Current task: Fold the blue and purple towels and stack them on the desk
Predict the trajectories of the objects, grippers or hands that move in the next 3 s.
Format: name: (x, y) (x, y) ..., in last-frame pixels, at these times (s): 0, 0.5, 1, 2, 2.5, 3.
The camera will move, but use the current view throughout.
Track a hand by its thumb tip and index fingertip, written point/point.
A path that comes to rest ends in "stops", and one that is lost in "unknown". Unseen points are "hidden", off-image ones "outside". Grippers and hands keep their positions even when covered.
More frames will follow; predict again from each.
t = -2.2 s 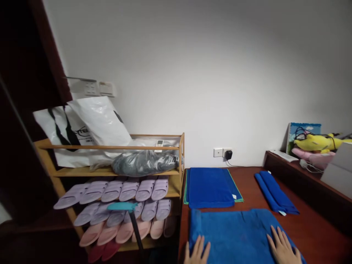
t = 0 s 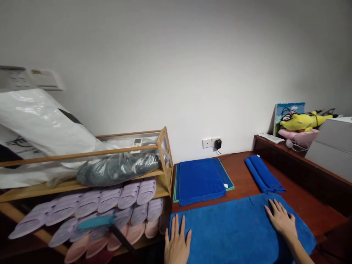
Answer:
teal-blue towel: (234, 231) (235, 228) (235, 221) (233, 225) (232, 218) (232, 211)
left hand: (189, 232)/(184, 217) (193, 226)/(188, 212) (197, 224)/(193, 210) (171, 211)/(171, 215) (170, 207)/(168, 211) (170, 195)/(169, 196)
right hand: (266, 209)/(270, 201) (266, 199)/(267, 197) (263, 196)/(264, 189) (289, 204)/(291, 203) unknown

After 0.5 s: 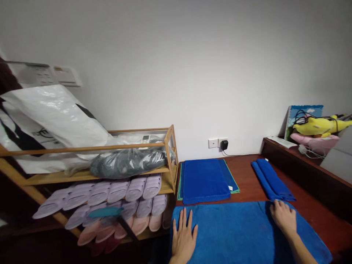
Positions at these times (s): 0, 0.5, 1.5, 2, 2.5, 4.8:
teal-blue towel: (239, 233) (239, 226) (237, 230) (236, 223) (236, 216) hidden
left hand: (196, 226)/(192, 212) (200, 224)/(196, 210) (175, 208)/(175, 212) (175, 205)/(172, 208) (175, 193)/(173, 194) unknown
right hand: (273, 207)/(274, 205) (270, 204)/(271, 196) (299, 215)/(302, 214) unknown

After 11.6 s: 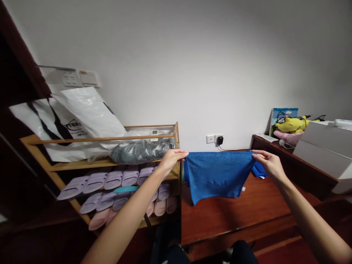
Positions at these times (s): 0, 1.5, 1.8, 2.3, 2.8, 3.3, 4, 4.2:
teal-blue towel: (217, 174) (211, 210) (209, 204) (208, 192) (208, 192) (207, 194) stops
left hand: (190, 154)/(190, 154) (184, 178)/(180, 178) (188, 170)/(186, 170) (187, 169)/(188, 169) (198, 175)/(202, 167) (198, 176)/(195, 169) (200, 188)/(198, 180) (197, 187)/(199, 178)
right hand: (253, 155)/(251, 151) (238, 169)/(241, 171) (229, 167)/(231, 170) (225, 165)/(225, 168) (206, 172)/(206, 167) (215, 171)/(218, 168) (220, 178)/(218, 177) (227, 179)/(217, 176)

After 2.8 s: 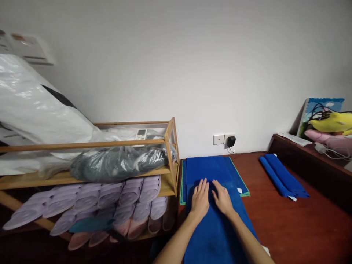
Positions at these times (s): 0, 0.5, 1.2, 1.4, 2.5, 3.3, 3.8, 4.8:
teal-blue towel: (217, 226) (216, 227) (217, 234) (219, 242) (221, 245) (216, 224) (218, 241) (223, 258)
stack of dark blue and green-edged towels: (210, 171) (210, 171) (210, 171) (210, 171) (210, 171) (210, 171) (210, 171) (219, 230)
left hand: (203, 195)/(208, 183) (202, 196)/(199, 185) (206, 224)/(204, 207) (202, 226)/(205, 207) outside/(203, 248) (204, 215)/(200, 199) (205, 232)/(201, 212) (192, 243)/(197, 231)
right hand: (215, 191)/(214, 182) (226, 188)/(230, 182) (239, 210)/(232, 201) (250, 215)/(232, 203) (240, 249)/(240, 227) unknown

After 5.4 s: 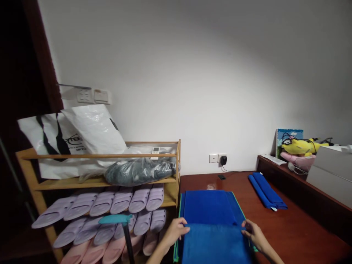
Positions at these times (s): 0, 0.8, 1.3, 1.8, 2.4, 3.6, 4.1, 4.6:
teal-blue towel: (215, 245) (222, 254) (219, 232) (214, 219) (209, 204) (211, 218) (210, 214) (209, 210)
left hand: (192, 227)/(187, 226) (185, 212)/(183, 211) (189, 189)/(185, 189) (191, 182)/(187, 184) (190, 181)/(189, 182) (204, 242)/(207, 228) unknown
right hand: (242, 229)/(241, 228) (259, 208)/(258, 208) (253, 189)/(253, 188) (241, 183)/(241, 183) (227, 181)/(226, 183) unknown

